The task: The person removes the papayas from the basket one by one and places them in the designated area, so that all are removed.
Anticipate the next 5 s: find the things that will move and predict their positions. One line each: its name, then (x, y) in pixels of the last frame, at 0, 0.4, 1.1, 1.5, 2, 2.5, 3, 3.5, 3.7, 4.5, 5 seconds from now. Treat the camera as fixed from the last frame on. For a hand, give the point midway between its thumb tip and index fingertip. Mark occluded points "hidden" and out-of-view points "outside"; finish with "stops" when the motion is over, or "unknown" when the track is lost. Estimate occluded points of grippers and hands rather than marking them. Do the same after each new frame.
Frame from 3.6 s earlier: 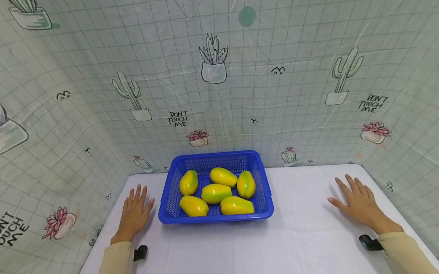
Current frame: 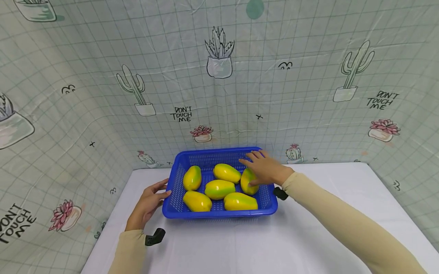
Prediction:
yellow-green papaya: (249, 181) (248, 182) (248, 182) (247, 180) (249, 169) (268, 162) (288, 169) (293, 177) (293, 177) (290, 179) (289, 179)
right hand: (245, 173) (243, 176) (246, 183) (246, 179) (248, 172) (266, 164) (286, 171) (290, 177) (290, 179) (288, 182) (289, 178)

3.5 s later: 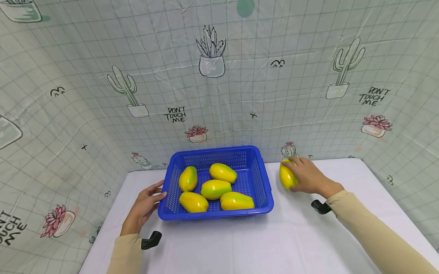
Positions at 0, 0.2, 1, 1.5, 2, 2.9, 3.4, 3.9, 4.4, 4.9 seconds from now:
right hand: (286, 175) (285, 176) (283, 180) (284, 176) (275, 169) (246, 185) (240, 193) (239, 200) stops

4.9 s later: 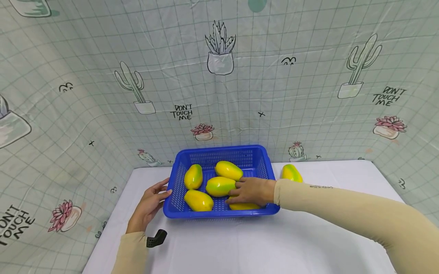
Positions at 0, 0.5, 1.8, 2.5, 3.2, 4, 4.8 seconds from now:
yellow papaya: (245, 204) (246, 202) (276, 173) (311, 168) (316, 175) (314, 178) (314, 179)
right hand: (242, 201) (245, 198) (275, 174) (310, 169) (315, 174) stops

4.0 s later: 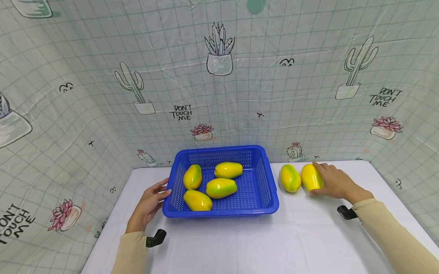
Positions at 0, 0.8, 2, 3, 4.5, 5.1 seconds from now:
right hand: (311, 177) (311, 177) (315, 176) (297, 161) (234, 176) (226, 183)

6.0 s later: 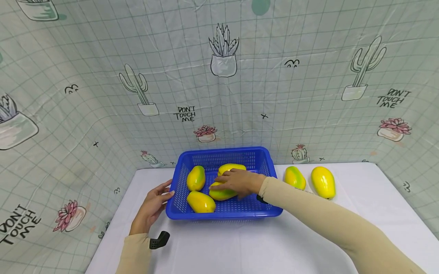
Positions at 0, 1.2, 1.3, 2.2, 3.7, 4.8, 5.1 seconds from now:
yellow-green papaya: (224, 190) (233, 194) (234, 193) (266, 171) (334, 178) (355, 178) (358, 180)
right hand: (226, 192) (235, 194) (236, 192) (267, 172) (334, 180) (354, 178) (356, 180)

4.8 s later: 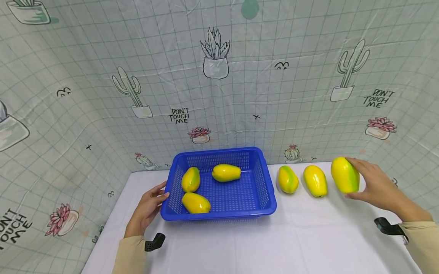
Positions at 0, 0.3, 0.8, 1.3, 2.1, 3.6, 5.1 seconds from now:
yellow-green papaya: (345, 176) (347, 177) (345, 181) (340, 183) (336, 180) (332, 181) (332, 181)
right hand: (344, 176) (346, 177) (343, 181) (338, 183) (335, 179) (306, 165) (239, 169)

